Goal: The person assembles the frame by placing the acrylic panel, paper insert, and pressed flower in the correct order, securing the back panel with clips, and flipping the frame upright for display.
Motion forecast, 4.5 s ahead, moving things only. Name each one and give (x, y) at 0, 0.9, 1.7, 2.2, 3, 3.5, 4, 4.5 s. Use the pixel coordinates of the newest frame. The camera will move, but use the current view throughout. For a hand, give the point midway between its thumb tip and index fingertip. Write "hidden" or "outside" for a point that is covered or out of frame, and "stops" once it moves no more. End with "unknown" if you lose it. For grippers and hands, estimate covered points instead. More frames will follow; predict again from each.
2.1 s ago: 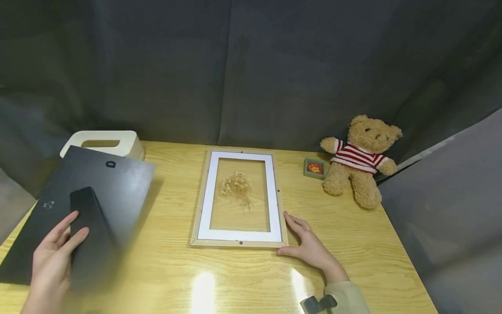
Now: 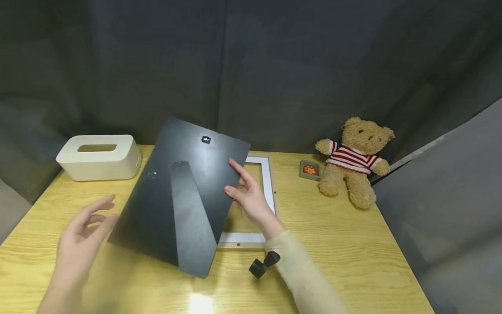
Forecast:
black back panel with stand: (184, 190) (240, 190) (245, 192) (239, 192) stops
left hand: (130, 206) (207, 215) (219, 210) (211, 212) (205, 215) stops
right hand: (235, 174) (282, 165) (289, 196) (283, 198) (279, 197) (283, 201) (284, 206) (282, 206)

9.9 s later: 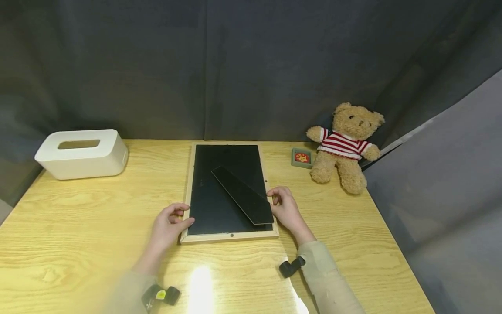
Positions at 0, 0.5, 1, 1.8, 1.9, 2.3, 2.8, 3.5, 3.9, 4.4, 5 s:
left hand: (200, 212) (200, 212) (201, 213) (196, 203) (195, 203) (196, 205) (196, 204) (197, 204) (196, 205) (198, 208) (198, 209)

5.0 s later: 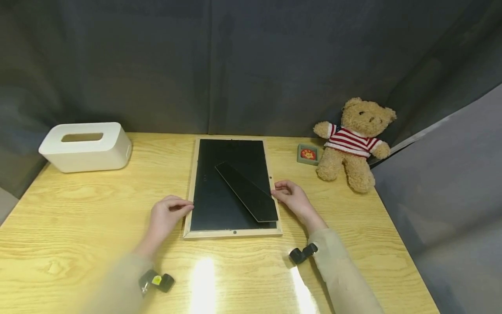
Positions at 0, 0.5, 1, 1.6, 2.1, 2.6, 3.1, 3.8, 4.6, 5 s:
black back panel with stand: (233, 182) (233, 182) (233, 182) (233, 182) (233, 182) (233, 182) (233, 182) (233, 182) (232, 182) (231, 193)
light wooden picture frame: (233, 184) (233, 184) (233, 184) (233, 184) (233, 184) (233, 184) (233, 184) (233, 184) (232, 184) (231, 195)
left hand: (202, 204) (202, 204) (203, 204) (204, 205) (194, 198) (198, 205) (199, 207) (202, 211) (202, 211) (199, 225)
right hand: (279, 187) (280, 188) (280, 189) (280, 188) (273, 193) (246, 214) (240, 225) (243, 224) (254, 200) (280, 172)

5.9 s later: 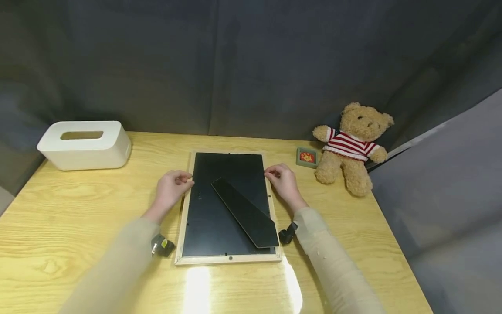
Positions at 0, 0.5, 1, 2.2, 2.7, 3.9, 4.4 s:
left hand: (201, 179) (201, 180) (202, 179) (203, 179) (196, 178) (196, 208) (198, 211)
right hand: (272, 172) (272, 172) (272, 172) (269, 172) (273, 171) (237, 152) (236, 154)

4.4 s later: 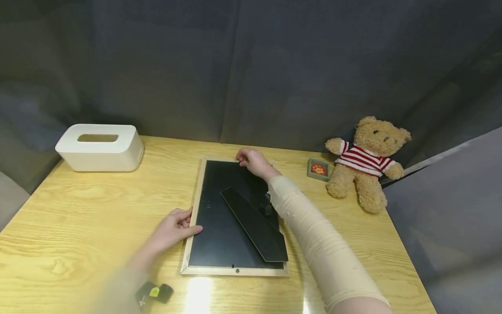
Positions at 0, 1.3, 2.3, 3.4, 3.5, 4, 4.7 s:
right hand: (247, 161) (245, 159) (265, 162) (292, 211) stops

